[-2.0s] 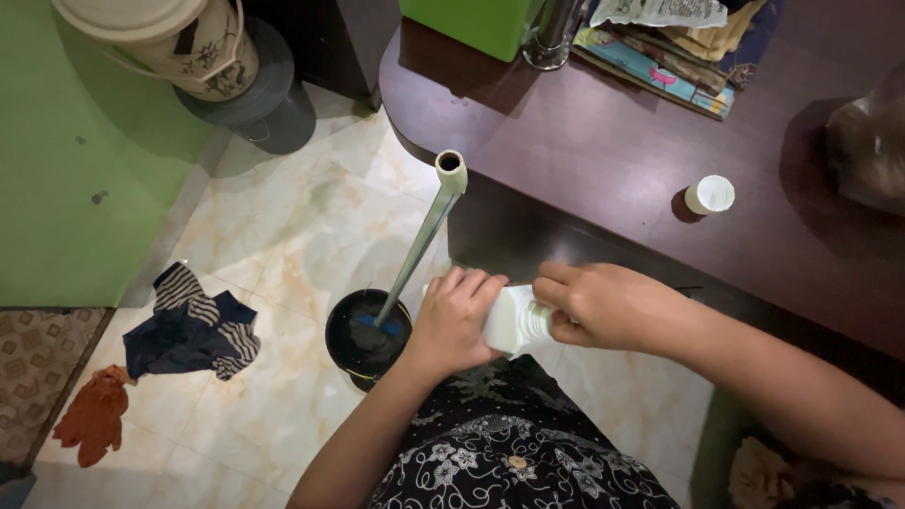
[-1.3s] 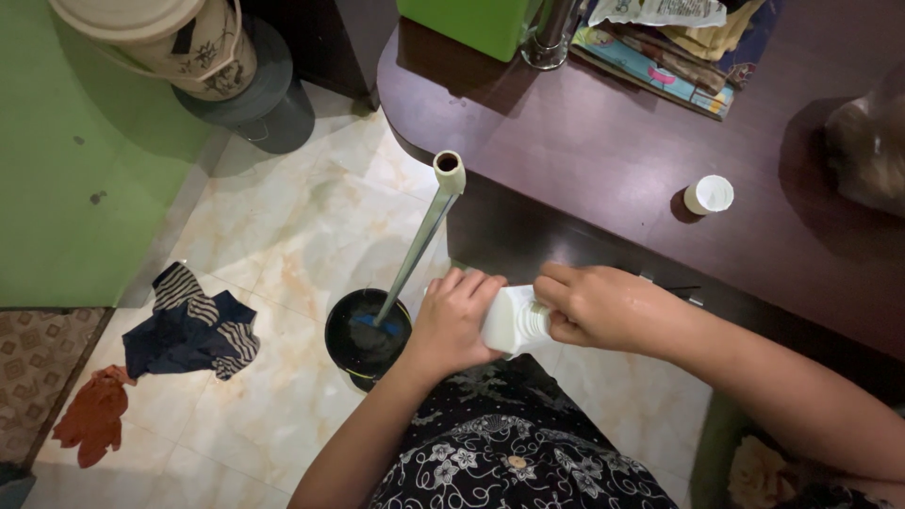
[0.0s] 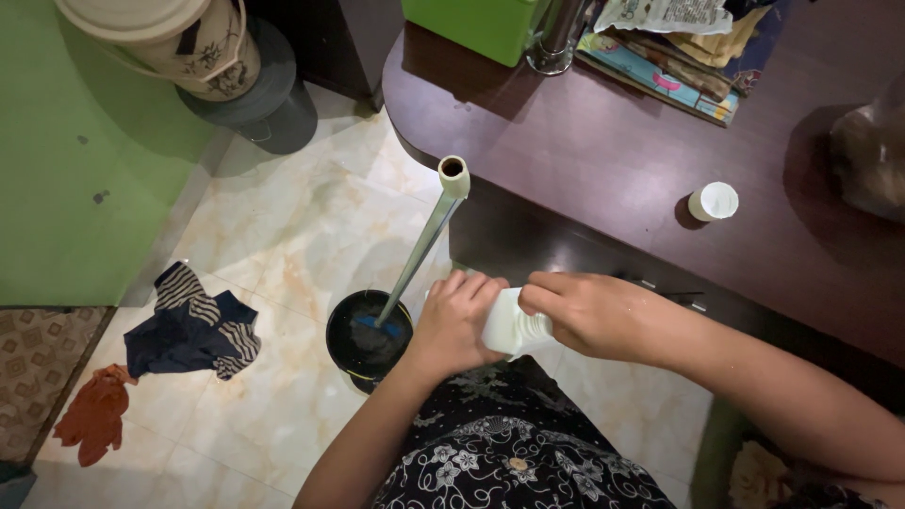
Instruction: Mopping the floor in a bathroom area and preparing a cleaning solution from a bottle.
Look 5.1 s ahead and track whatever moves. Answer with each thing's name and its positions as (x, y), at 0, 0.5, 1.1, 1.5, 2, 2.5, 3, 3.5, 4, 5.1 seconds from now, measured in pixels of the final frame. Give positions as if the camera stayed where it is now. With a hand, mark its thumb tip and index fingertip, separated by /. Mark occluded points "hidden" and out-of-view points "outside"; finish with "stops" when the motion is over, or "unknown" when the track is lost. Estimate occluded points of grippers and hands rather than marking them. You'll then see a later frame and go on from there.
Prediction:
white plastic bottle with handle: (501, 320) (501, 319) (509, 320) (528, 308) (533, 318) (534, 310) (507, 322) (496, 326) (487, 323) (495, 324)
left hand: (503, 351)/(505, 285) (503, 349)/(507, 285) (507, 349)/(506, 284) (527, 351)/(491, 266) (515, 332)/(491, 316) (530, 357)/(503, 260) (546, 366)/(535, 275) (533, 367)/(527, 277) (526, 357)/(521, 279) (524, 360)/(518, 286)
right hand: (555, 323)/(532, 308) (555, 325)/(536, 307) (567, 318)/(551, 305) (538, 363)/(545, 269) (550, 355)/(561, 281) (537, 351)/(565, 277) (574, 331)/(558, 289) (576, 338)/(560, 307) (558, 338)/(560, 313) (556, 324)/(565, 305)

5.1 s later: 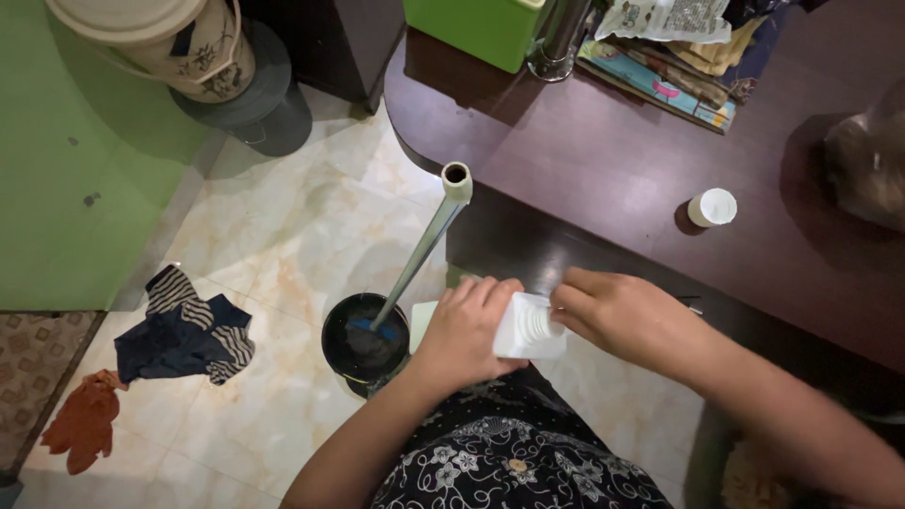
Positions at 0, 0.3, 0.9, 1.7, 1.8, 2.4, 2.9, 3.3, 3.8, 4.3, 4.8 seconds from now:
white plastic bottle with handle: (495, 327) (491, 329) (500, 339) (501, 347) stops
left hand: (523, 362)/(517, 288) (517, 366)/(515, 290) (520, 380)/(520, 294) (515, 386)/(518, 304) (514, 384)/(517, 301) (519, 385)/(523, 302) (518, 388)/(528, 309) (515, 383)/(530, 306) (512, 382)/(523, 300) (513, 381)/(528, 305) (512, 380)/(521, 298)
right hand: (556, 326)/(564, 307) (561, 331)/(560, 312) (568, 338)/(567, 320) (565, 345)/(558, 338) (563, 348)/(556, 335) (551, 365)/(540, 356) (551, 364)/(540, 358) (561, 361)/(546, 357) (549, 350)/(531, 341) (549, 352)/(526, 344) (550, 346)/(529, 337)

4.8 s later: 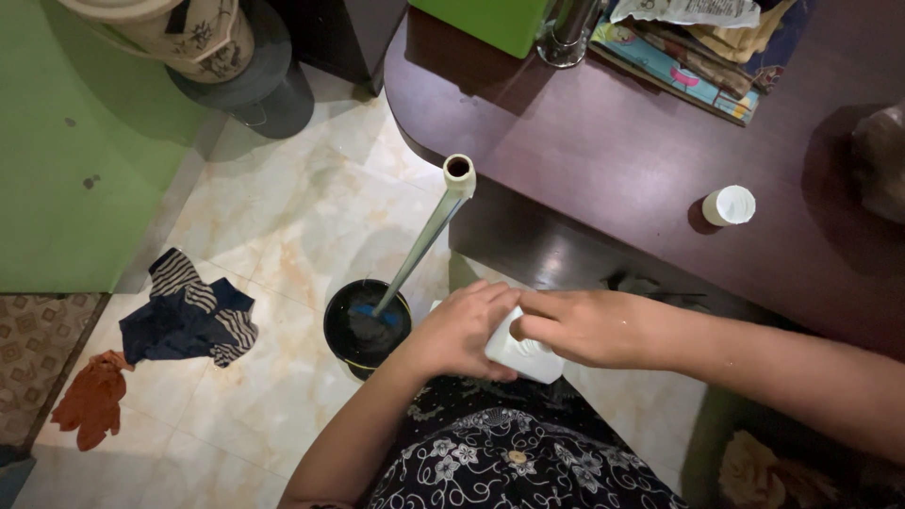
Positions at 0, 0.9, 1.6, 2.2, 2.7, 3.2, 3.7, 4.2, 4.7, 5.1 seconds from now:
white plastic bottle with handle: (505, 341) (506, 340) (502, 338) (503, 335) (502, 330) (509, 331) (487, 340) (450, 369) (437, 391) (426, 396)
left hand: (511, 376)/(521, 294) (512, 375)/(522, 295) (510, 373)/(521, 292) (511, 370)/(518, 287) (509, 365)/(517, 292) (518, 366)/(527, 295) (493, 376)/(506, 306) (458, 410)/(480, 339) (436, 432)/(458, 358) (430, 433)/(452, 361)
right hand: (550, 344)/(528, 334) (553, 339)/(536, 319) (552, 340)/(541, 315) (552, 337)/(531, 315) (550, 331)/(538, 313) (564, 334)/(561, 319) (532, 345)/(543, 325) (504, 384)/(513, 372) (490, 407)/(501, 393) (461, 411)/(469, 390)

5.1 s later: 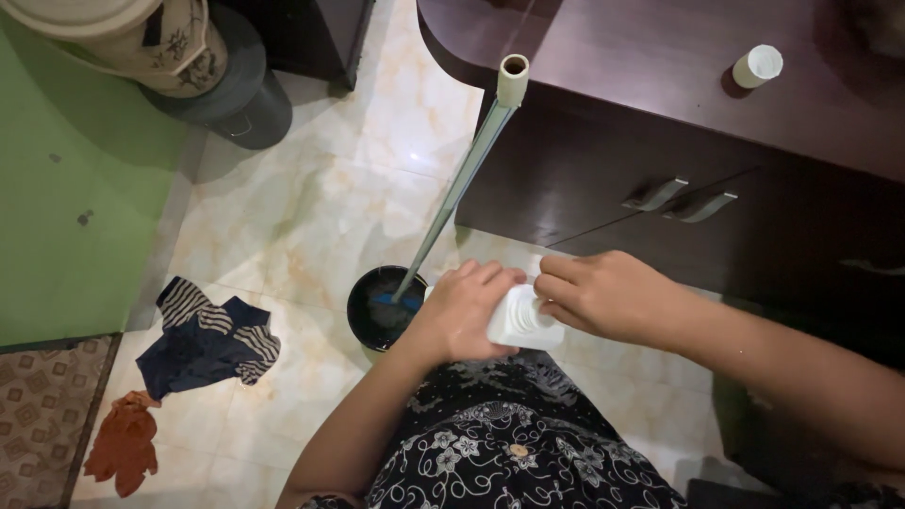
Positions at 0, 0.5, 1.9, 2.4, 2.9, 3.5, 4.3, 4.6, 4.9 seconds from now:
white plastic bottle with handle: (505, 314) (495, 304) (496, 289) (497, 282) (495, 277) (491, 280) (490, 279) (482, 275) (489, 259)
left hand: (512, 351)/(520, 279) (508, 338)/(511, 268) (520, 312)/(517, 253) (513, 313)/(514, 246) (512, 311)/(514, 242) (512, 311)/(513, 244) (507, 313)/(511, 243) (501, 305)/(502, 242) (498, 291)/(480, 233)
right hand: (544, 315)/(549, 293) (522, 344)/(543, 294) (527, 311)/(547, 274) (539, 292)/(553, 271) (543, 278)/(553, 261) (540, 279)/(531, 249) (539, 275)/(531, 250) (540, 272)/(533, 256) (534, 271)/(529, 241)

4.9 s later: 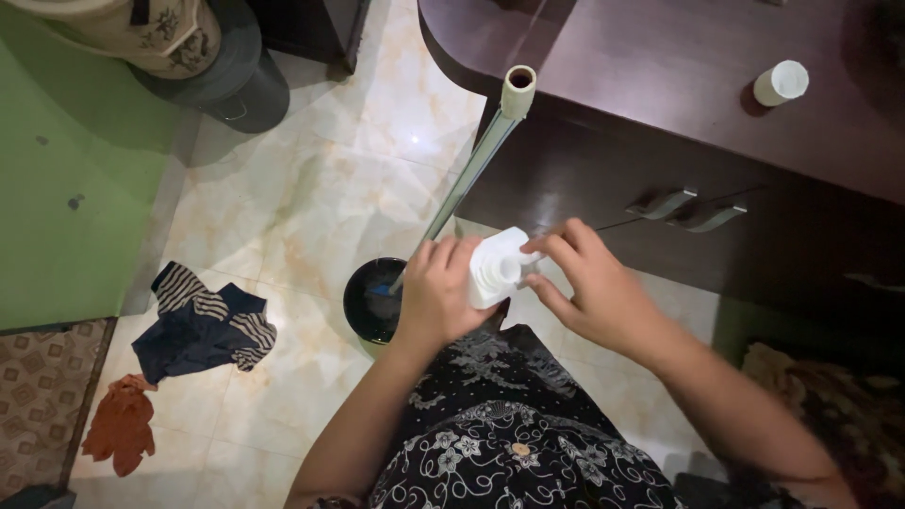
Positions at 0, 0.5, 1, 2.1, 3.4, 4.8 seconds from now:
white plastic bottle with handle: (488, 270) (499, 268) (502, 267) (501, 267) (656, 237) (624, 287)
left hand: (496, 301)/(479, 241) (514, 299)/(492, 234) (507, 293)/(496, 234) (517, 283)/(488, 233) (670, 273)/(642, 180) (674, 300)/(639, 231)
right hand: (534, 286)/(530, 255) (508, 298)/(534, 259) (506, 291)/(539, 263) (507, 289)/(535, 259) (736, 183)/(742, 150) (698, 240)/(701, 220)

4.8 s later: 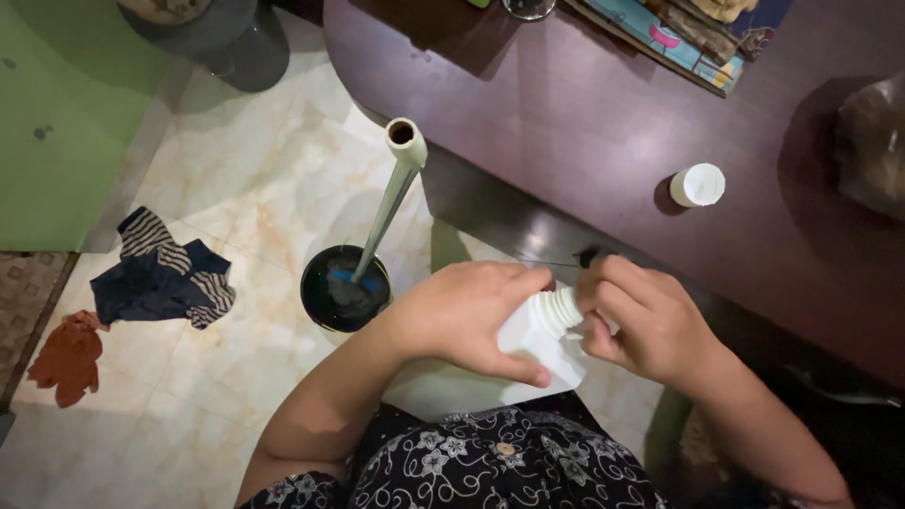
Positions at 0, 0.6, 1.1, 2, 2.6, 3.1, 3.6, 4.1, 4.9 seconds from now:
white plastic bottle with handle: (502, 356) (490, 402) (474, 418) (453, 422) (451, 421) (452, 420) (448, 422) (452, 419) (455, 405)
left hand: (543, 385)/(536, 299) (514, 443)/(529, 349) (490, 459)/(524, 368) (463, 455)/(501, 386) (463, 454)/(513, 384) (460, 456)/(508, 378) (451, 453)/(507, 383) (455, 454)/(509, 384) (457, 443)/(499, 370)
right hand: (590, 322)/(591, 306) (570, 362)/(570, 334) (561, 398)/(571, 384) (538, 411)/(531, 390) (541, 404)/(533, 390) (538, 402)/(545, 382) (547, 411)/(555, 386) (542, 412)/(545, 389) (514, 417)/(523, 378)

